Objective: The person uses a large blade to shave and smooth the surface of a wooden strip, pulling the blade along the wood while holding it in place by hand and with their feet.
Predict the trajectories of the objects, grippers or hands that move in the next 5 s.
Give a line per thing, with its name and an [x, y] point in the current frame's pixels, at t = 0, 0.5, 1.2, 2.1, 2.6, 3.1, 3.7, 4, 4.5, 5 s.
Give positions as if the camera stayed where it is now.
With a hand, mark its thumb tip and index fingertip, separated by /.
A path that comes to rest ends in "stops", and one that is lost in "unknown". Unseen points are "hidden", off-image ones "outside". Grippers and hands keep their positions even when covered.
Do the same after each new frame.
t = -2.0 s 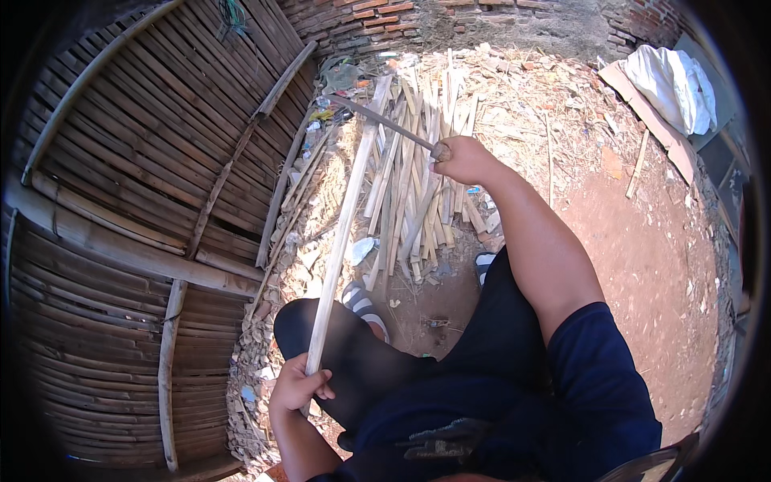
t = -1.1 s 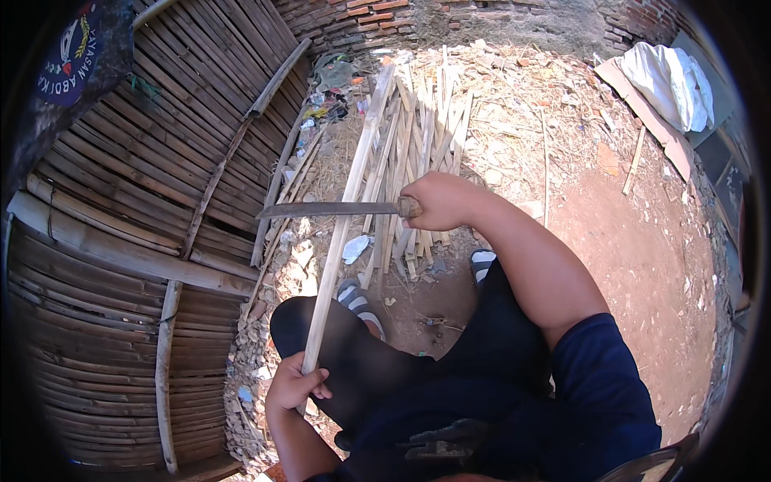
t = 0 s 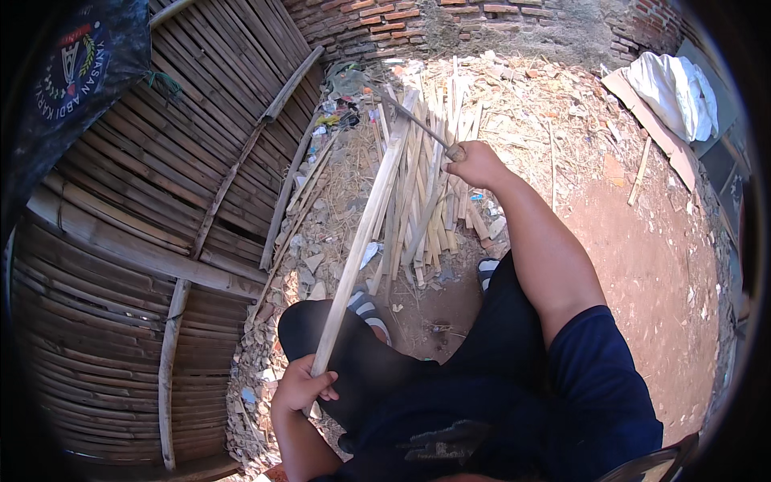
long pale wooden strip: [363, 235] [356, 233] [356, 230] [357, 233] [370, 238] [357, 231] [357, 228] [348, 225] [364, 238] [358, 232]
machete with wooden handle: [423, 127] [357, 215] [394, 140] [368, 178] [422, 128] [364, 204] [352, 251] [377, 149] [400, 129] [345, 250]
right hand: [444, 172]/[450, 165] [423, 226]/[424, 210] [438, 184]/[443, 174] [429, 210]/[430, 192] [444, 178]/[446, 167] [427, 225]/[429, 209] [424, 250]/[422, 232] [432, 195]/[437, 181] [440, 181]/[447, 172] [416, 245]/[416, 229]

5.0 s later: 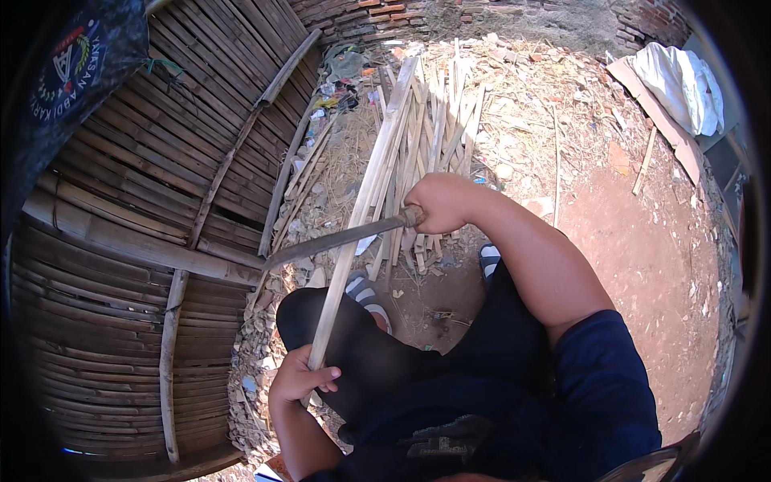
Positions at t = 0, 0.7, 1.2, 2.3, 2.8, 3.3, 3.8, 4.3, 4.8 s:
long pale wooden strip: [358, 217] [356, 223] [370, 218] [360, 219] [365, 217] [364, 221] [373, 223] [359, 207] [363, 217]
machete with wooden handle: [345, 236] [365, 183] [353, 299] [364, 185] [420, 112] [389, 134] [353, 292] [353, 220] [411, 118]
right hand: [418, 231]/[419, 214] [431, 208]/[435, 195] [421, 272]/[415, 250] [436, 206]/[436, 184] [453, 156]/[458, 147] [448, 176]/[451, 164] [421, 257]/[417, 239] [432, 229]/[427, 209] [444, 165]/[447, 152]

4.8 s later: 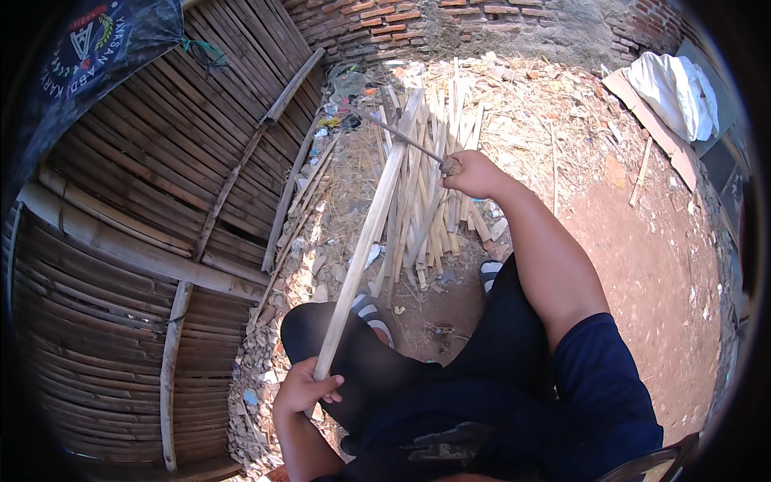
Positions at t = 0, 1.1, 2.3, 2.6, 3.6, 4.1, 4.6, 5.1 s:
machete with wooden handle: [411, 141] [380, 164] [355, 289] [425, 122] [357, 304] [362, 217] [413, 131] [396, 153]
right hand: [442, 185]/[445, 173] [433, 202]/[434, 185] [421, 270]/[414, 247] [446, 174]/[453, 169] [425, 272]/[415, 254] [432, 234]/[428, 216] [448, 179]/[451, 165] [446, 191]/[450, 181]

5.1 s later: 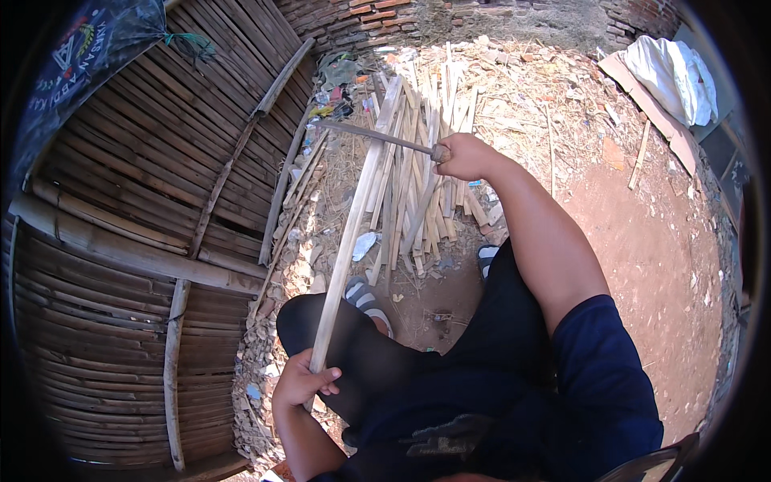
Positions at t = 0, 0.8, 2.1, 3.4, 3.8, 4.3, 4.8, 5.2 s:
long pale wooden strip: [352, 227] [353, 224] [355, 225] [368, 230] [368, 228] [353, 219] [351, 221] [364, 228]
machete with wooden handle: [385, 137] [385, 141] [418, 116] [410, 127] [351, 272] [348, 264] [391, 122] [377, 155]
right hand: [438, 175]/[442, 165] [437, 183]/[439, 167] [450, 165]/[455, 154] [436, 174]/[442, 162] [424, 241]/[420, 223] [422, 238]/[417, 221] [439, 171]/[442, 155] [442, 191]/[437, 176]

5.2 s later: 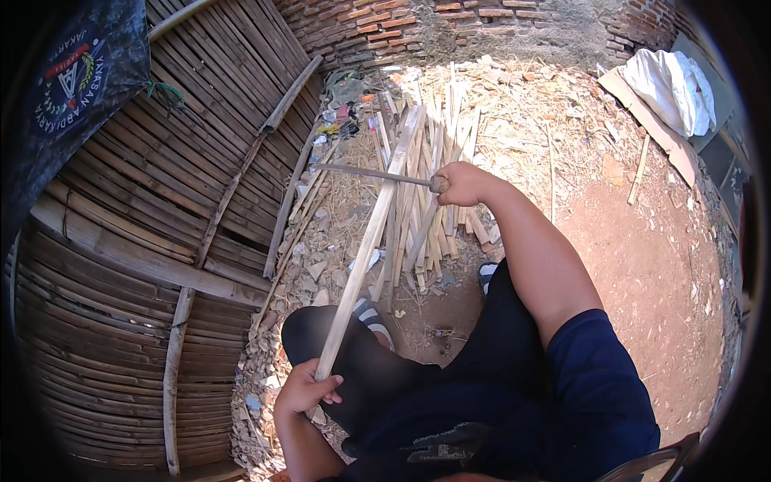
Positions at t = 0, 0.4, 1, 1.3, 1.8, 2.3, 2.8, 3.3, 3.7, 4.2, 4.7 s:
long pale wooden strip: [367, 245] [372, 239] [364, 241] [349, 232] [367, 243] [351, 235] [367, 244] [361, 235] [349, 239] [367, 242] [357, 243]
machete with wooden handle: [381, 175] [359, 267] [360, 230] [360, 239] [349, 302] [369, 174] [424, 123] [353, 285] [362, 185] [426, 117] [356, 228]
right hand: [443, 209]/[439, 195] [428, 253]/[423, 236] [430, 238]/[427, 222] [427, 237]/[422, 221] [417, 277]/[412, 256] [433, 214]/[435, 198] [445, 179]/[451, 171] [420, 258]/[416, 240] [427, 215]/[430, 198] [443, 171]/[452, 164] [424, 231]/[421, 216]

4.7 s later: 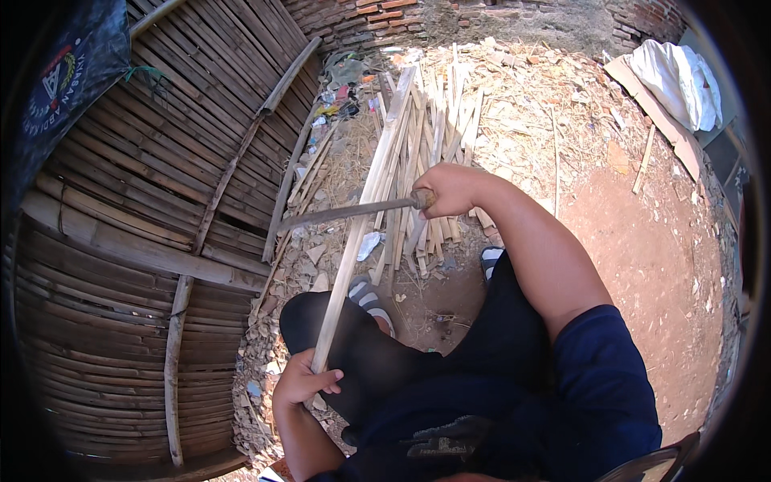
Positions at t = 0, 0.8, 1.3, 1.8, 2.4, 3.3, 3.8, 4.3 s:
long pale wooden strip: [358, 225] [363, 228] [373, 227] [353, 212] [357, 219] [375, 226] [370, 223] [366, 224]
machete with wooden handle: [357, 210] [397, 121] [349, 293] [352, 226] [380, 147] [357, 290] [359, 235] [430, 113]
left hand: [340, 374]/[336, 362] [319, 348]/[332, 367] [318, 352]/[329, 373] [313, 348]/[327, 369] [317, 349]/[332, 366] stops
right hand: [427, 214]/[424, 198] [438, 174]/[441, 164] [420, 248]/[413, 233] [424, 225]/[424, 209] [441, 187]/[440, 172] [428, 251]/[421, 231] [430, 227]/[424, 211] [456, 164]/[462, 150]

